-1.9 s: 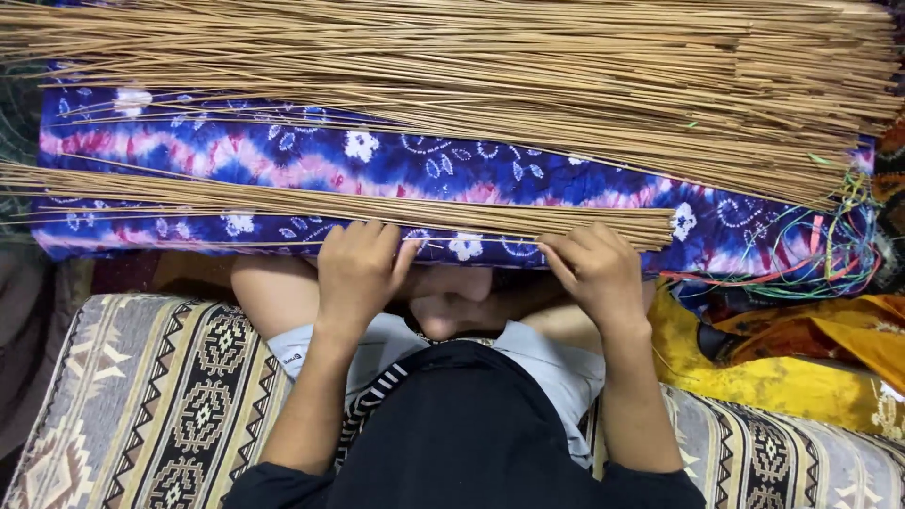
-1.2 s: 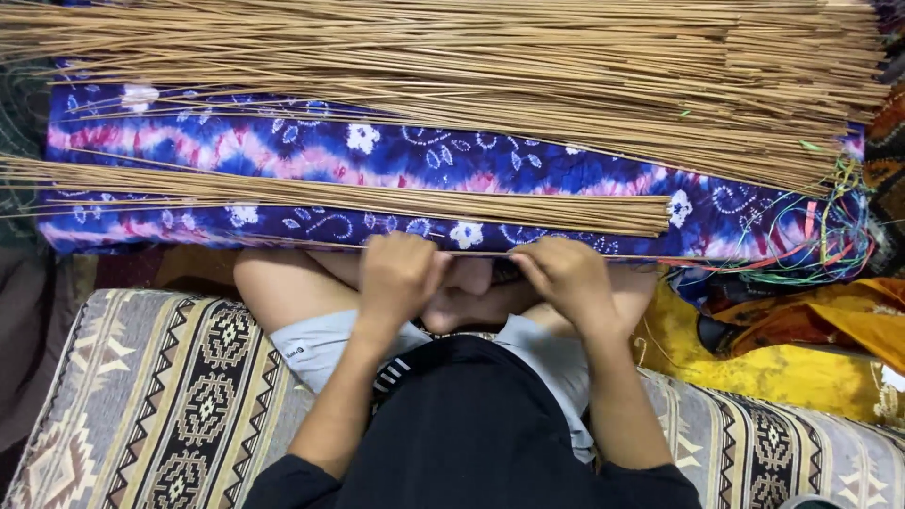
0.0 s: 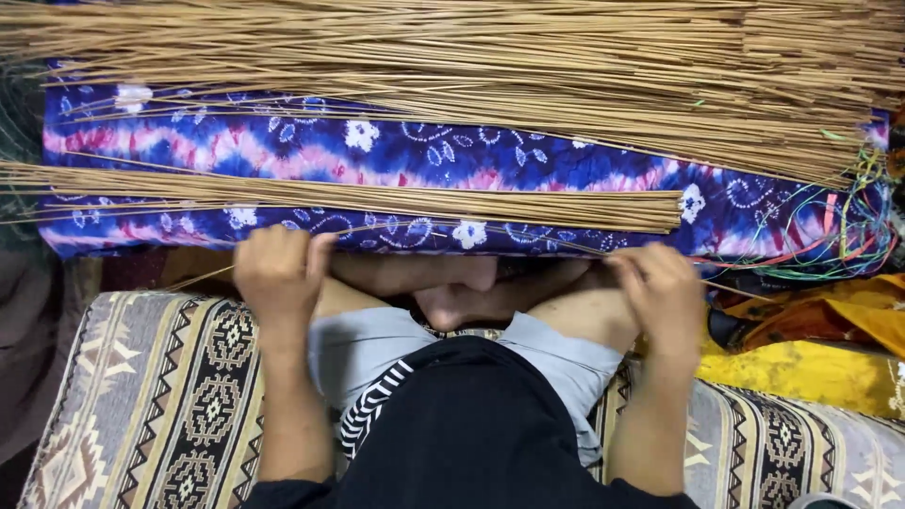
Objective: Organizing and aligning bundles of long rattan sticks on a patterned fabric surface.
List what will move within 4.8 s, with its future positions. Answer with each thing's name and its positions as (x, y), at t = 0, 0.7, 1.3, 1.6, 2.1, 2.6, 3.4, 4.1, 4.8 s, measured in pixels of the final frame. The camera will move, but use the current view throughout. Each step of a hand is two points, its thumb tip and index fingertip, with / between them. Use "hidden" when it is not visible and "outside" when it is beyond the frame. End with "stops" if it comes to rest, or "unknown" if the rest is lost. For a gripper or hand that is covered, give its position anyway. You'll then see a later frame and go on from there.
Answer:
single thin rattan stick: (403, 226) (371, 241) (352, 221) (359, 232) (371, 221) (402, 204) (346, 239) (389, 232) (347, 222)
left hand: (331, 234)/(302, 255) (393, 232)/(377, 247) (360, 219)/(344, 228) (414, 226)/(403, 240) (410, 215)/(396, 230) (321, 198)/(317, 206) (442, 233)/(431, 240) (397, 225)/(372, 244) (414, 223)/(388, 232)
right hand: (614, 261)/(616, 262) (548, 251)/(553, 250) (547, 229)/(545, 224) (517, 235)/(514, 233) (530, 232)/(530, 231) (570, 228)/(569, 227) (483, 236)/(487, 238) (542, 236)/(542, 234) (487, 232)/(472, 224)

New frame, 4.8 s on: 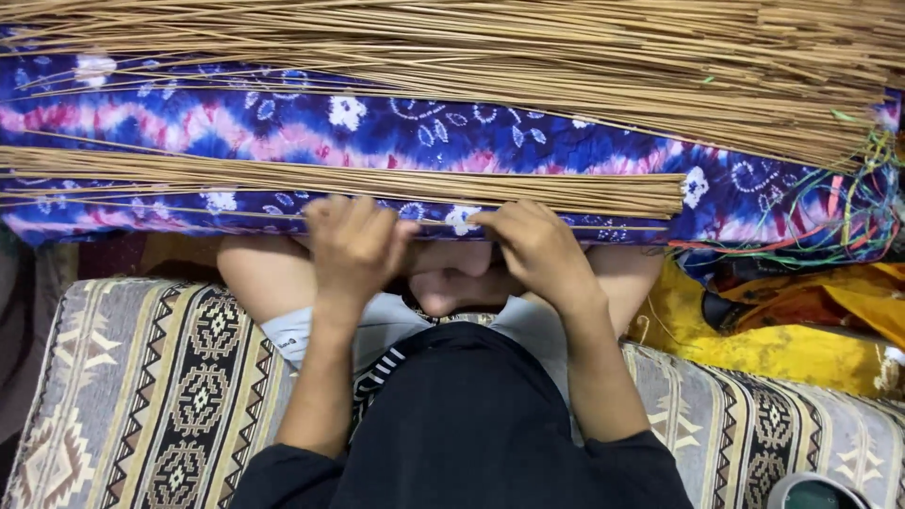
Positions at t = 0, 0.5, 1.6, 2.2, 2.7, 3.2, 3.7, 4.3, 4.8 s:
small bundle of rattan sticks: (349, 180) (352, 181) (357, 182) (353, 185) (349, 194) (300, 204) (310, 197) (335, 205) (333, 207)
left hand: (416, 220)/(389, 229) (393, 177)/(382, 180) (391, 200)/(372, 168) (391, 198)/(371, 169) (379, 188)/(378, 199) (350, 190)/(333, 207) (362, 177)/(342, 200) (369, 203)/(368, 188) (364, 193)/(356, 209)
right hand: (491, 230)/(476, 221) (563, 187)/(548, 182) (578, 224)/(588, 188) (574, 223)/(591, 201) (573, 223)/(571, 199) (713, 168)/(677, 137) (580, 244)/(569, 222) (627, 207)/(627, 201) (754, 187)/(704, 125)

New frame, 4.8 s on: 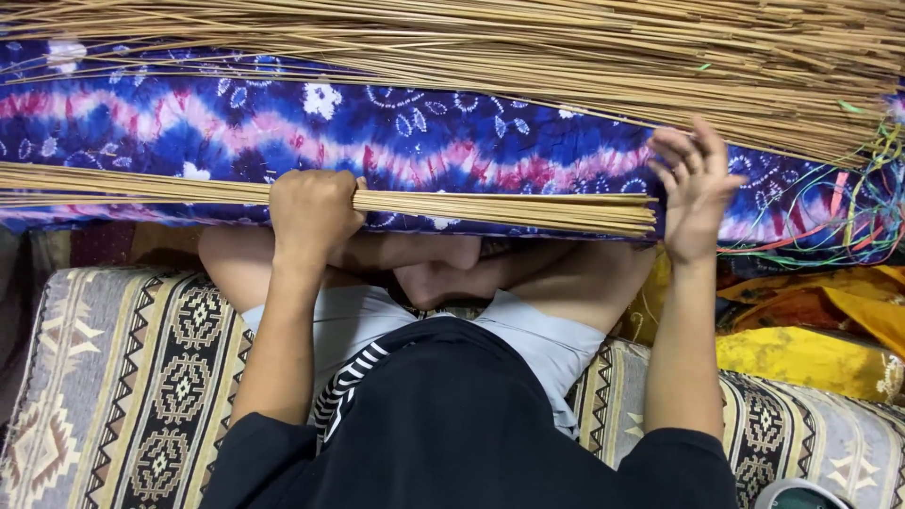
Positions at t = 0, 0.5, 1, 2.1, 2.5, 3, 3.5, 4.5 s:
small bundle of rattan sticks: (318, 198) (311, 186) (314, 182) (303, 177) (300, 173) (302, 163) stops
left hand: (349, 184)/(340, 201) (350, 169)/(344, 188) (372, 163)/(347, 179) (405, 190)/(367, 169) (397, 189)/(366, 152) (391, 124)/(375, 77) (392, 129)/(379, 86) (372, 168)/(353, 130)
right hand: (742, 179)/(694, 115) (603, 193)/(573, 197) (582, 197)/(595, 193) (558, 202)/(585, 166) (565, 202)/(582, 158) (560, 142)/(560, 97) (555, 135)/(559, 104) (557, 116)/(565, 111)

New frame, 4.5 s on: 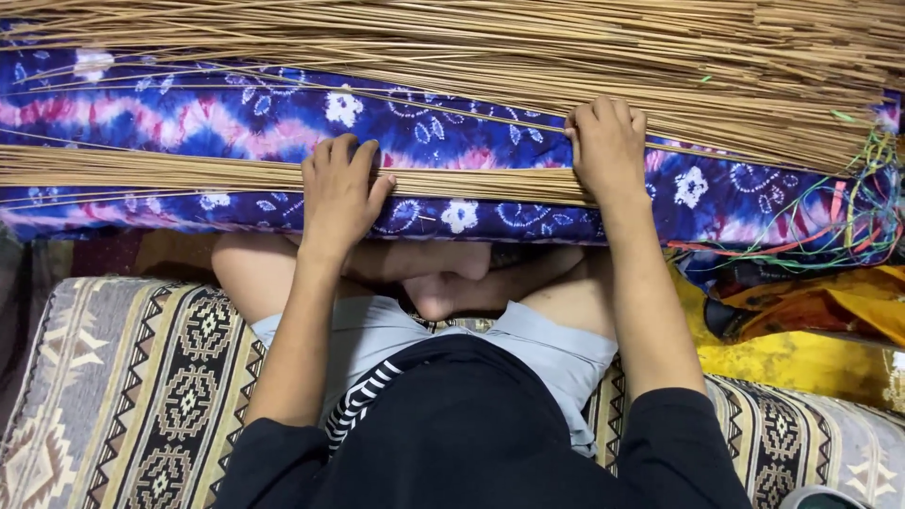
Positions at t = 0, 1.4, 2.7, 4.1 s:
single thin rattan stick: (474, 115) (480, 223) (347, 237) (310, 242)
left hand: (392, 182)/(374, 146) (401, 219)/(376, 220) (375, 231)/(360, 237) (446, 237)/(430, 245)
right hand: (567, 132)/(574, 127) (566, 213)/(546, 221) (554, 248)/(544, 245) (544, 220)/(538, 231)

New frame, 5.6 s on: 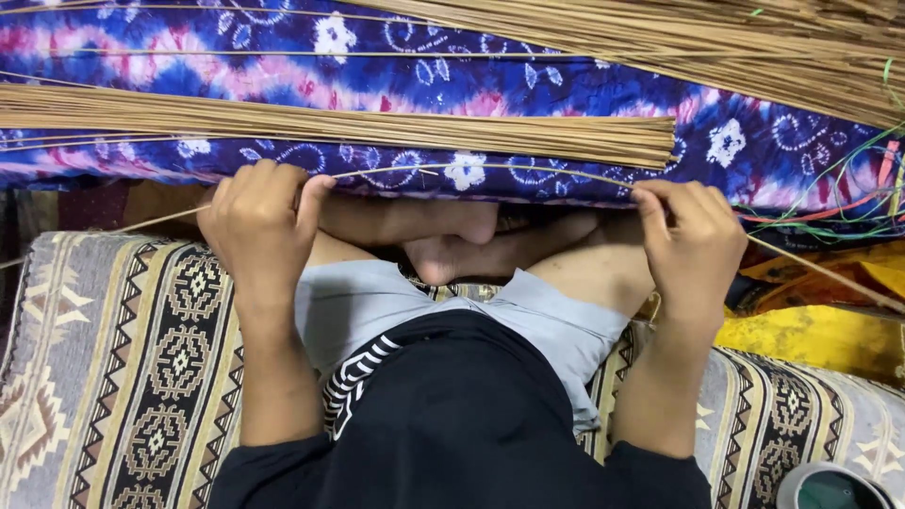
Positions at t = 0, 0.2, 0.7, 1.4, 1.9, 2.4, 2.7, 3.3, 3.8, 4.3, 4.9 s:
small bundle of rattan sticks: (325, 124) (325, 124) (325, 124) (325, 124) (325, 124) (317, 132) (314, 136) (314, 136) (316, 137) (316, 141) (314, 129)
single thin rattan stick: (438, 165) (500, 230) (476, 191) (308, 230) (320, 160) hidden hidden hidden hidden hidden hidden
left hand: (331, 174)/(299, 191) (480, 222)/(447, 235) (366, 180)/(338, 200) (433, 219)/(408, 232) (387, 158)/(360, 168) (368, 126)/(360, 114) (368, 127)/(360, 115) (369, 126)/(358, 113) (379, 136)/(343, 139) (347, 121)/(331, 140) (352, 110)/(339, 133)
right hand: (636, 191)/(640, 192) (507, 229)/(511, 229) (575, 211)/(580, 217) (494, 228)/(498, 226) (556, 159)/(556, 157) (605, 154)/(609, 125) (602, 181)/(617, 138) (605, 191)/(621, 155) (608, 173)/(610, 142) (783, 106)/(701, 45) (605, 164)/(599, 165)

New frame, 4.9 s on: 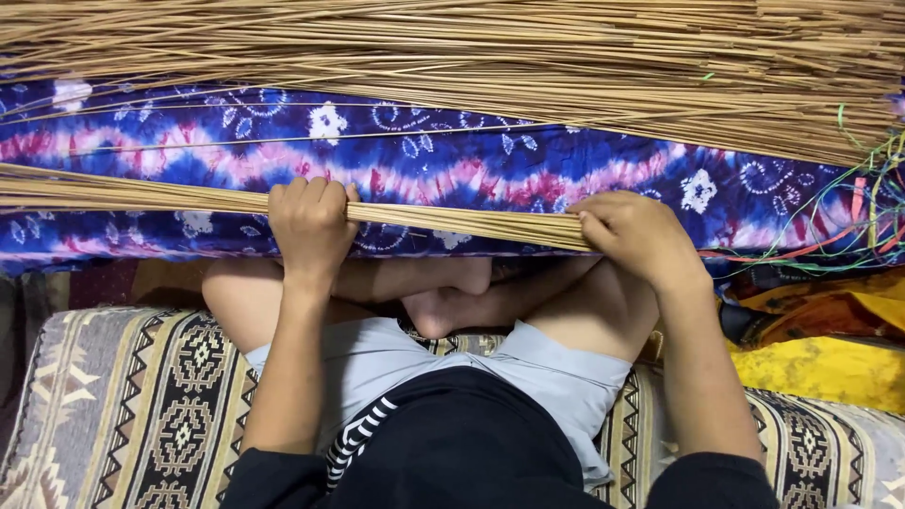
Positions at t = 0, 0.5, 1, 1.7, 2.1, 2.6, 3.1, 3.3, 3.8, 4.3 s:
single thin rattan stick: (389, 134) (389, 134) (389, 134) (389, 134) (389, 134) (389, 134) (389, 134) (382, 133) (391, 153) (414, 159)
left hand: (347, 184)/(336, 205) (398, 216)/(367, 185) (402, 212)/(368, 194) (398, 213)/(370, 184) (396, 210)/(369, 182) (394, 209)/(368, 180) (377, 170)/(355, 149) (379, 156)/(356, 121) (374, 162)/(355, 153) (365, 162)/(356, 157)
right hand: (583, 221)/(578, 220) (558, 208)/(582, 193) (552, 208)/(575, 183) (550, 210)/(562, 181) (557, 200)/(562, 177) (558, 200)/(564, 177) (557, 200)/(564, 174) (558, 199)/(564, 174) (562, 192)/(567, 155) (561, 194)/(566, 168)

